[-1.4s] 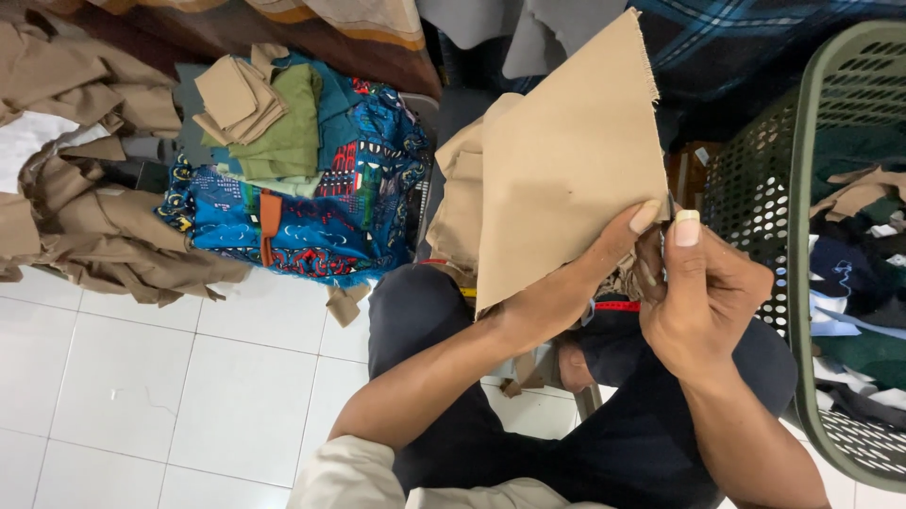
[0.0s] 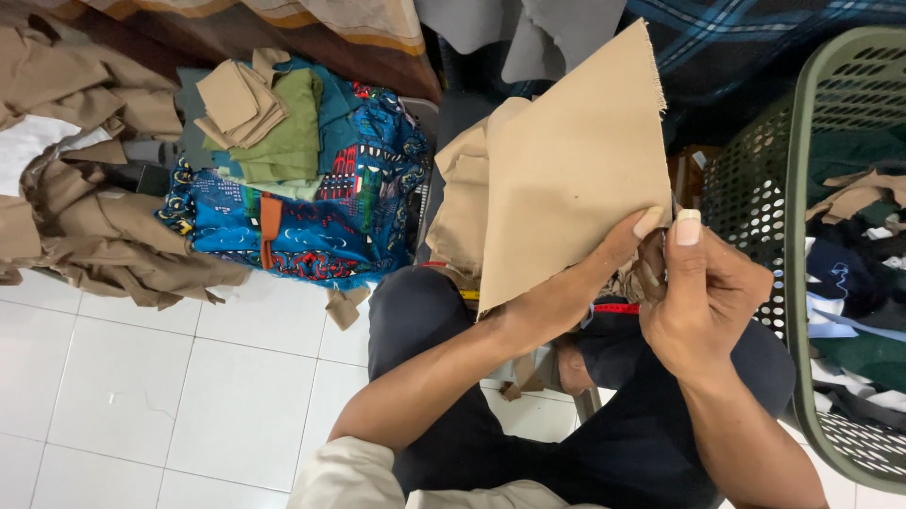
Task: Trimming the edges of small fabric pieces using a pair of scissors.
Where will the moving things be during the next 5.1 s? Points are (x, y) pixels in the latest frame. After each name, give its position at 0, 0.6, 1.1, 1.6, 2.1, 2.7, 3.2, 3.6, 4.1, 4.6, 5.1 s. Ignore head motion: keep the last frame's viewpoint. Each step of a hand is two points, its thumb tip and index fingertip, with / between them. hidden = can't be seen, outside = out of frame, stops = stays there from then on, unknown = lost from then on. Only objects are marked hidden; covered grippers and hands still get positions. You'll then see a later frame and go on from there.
tan fabric piece: (575, 167) (592, 168) (603, 170) (624, 181) (632, 211) (637, 252) (622, 262) (591, 209) (581, 208) stops
small black thread snips: (675, 219) (688, 233) (706, 218) (749, 218) (778, 195) (729, 199) (725, 211) (723, 203) (713, 209) (722, 207) (743, 195)
left hand: (641, 234)/(649, 182) (661, 236)/(659, 193) (668, 239)/(676, 190) (677, 272)/(672, 203) (644, 223)/(689, 209) (594, 242)/(587, 234) (648, 245)/(655, 200) (620, 222)/(616, 174) (621, 222)/(607, 165) (624, 214)/(612, 162) (620, 219)/(602, 181)
right hand: (687, 224)/(671, 293) (721, 212)/(668, 284) (720, 218)/(668, 210) (709, 205)/(692, 209) (718, 169)/(726, 166) (678, 202)/(682, 185) (671, 215)/(671, 204) (663, 205)/(663, 190) (652, 210)/(654, 205) (656, 211)/(664, 195) (692, 181)/(685, 199)

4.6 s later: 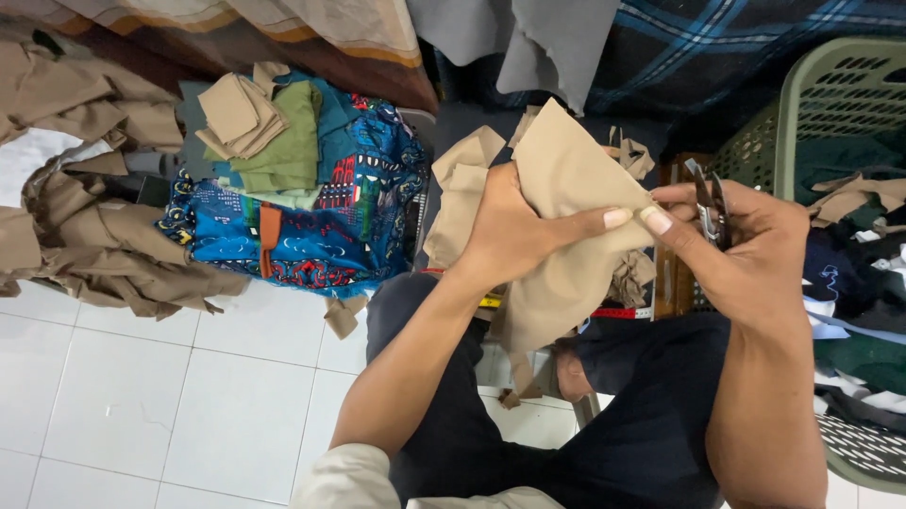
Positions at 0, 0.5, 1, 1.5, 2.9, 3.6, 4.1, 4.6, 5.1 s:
tan fabric piece: (578, 209) (580, 209) (581, 205) (580, 204) (585, 215) (585, 217) (587, 217) (586, 217) (587, 252)
small black thread snips: (712, 209) (732, 197) (681, 213) (673, 211) (729, 200) (742, 192) (740, 191) (740, 192) (714, 206)
left hand: (618, 216)/(606, 167) (614, 221)/(596, 185) (612, 216)/(591, 178) (612, 210)/(593, 150) (579, 163)/(552, 198) (563, 150)/(497, 202) (562, 150)/(497, 199) (558, 144)/(526, 183) (621, 226)/(590, 179)
right hand: (650, 214)/(657, 199) (683, 185)/(677, 202) (697, 195)/(691, 246) (689, 200)/(689, 254) (672, 197)/(675, 198) (687, 189)/(689, 197) (686, 185)/(689, 192) (684, 187)/(687, 192) (659, 201)/(661, 206)

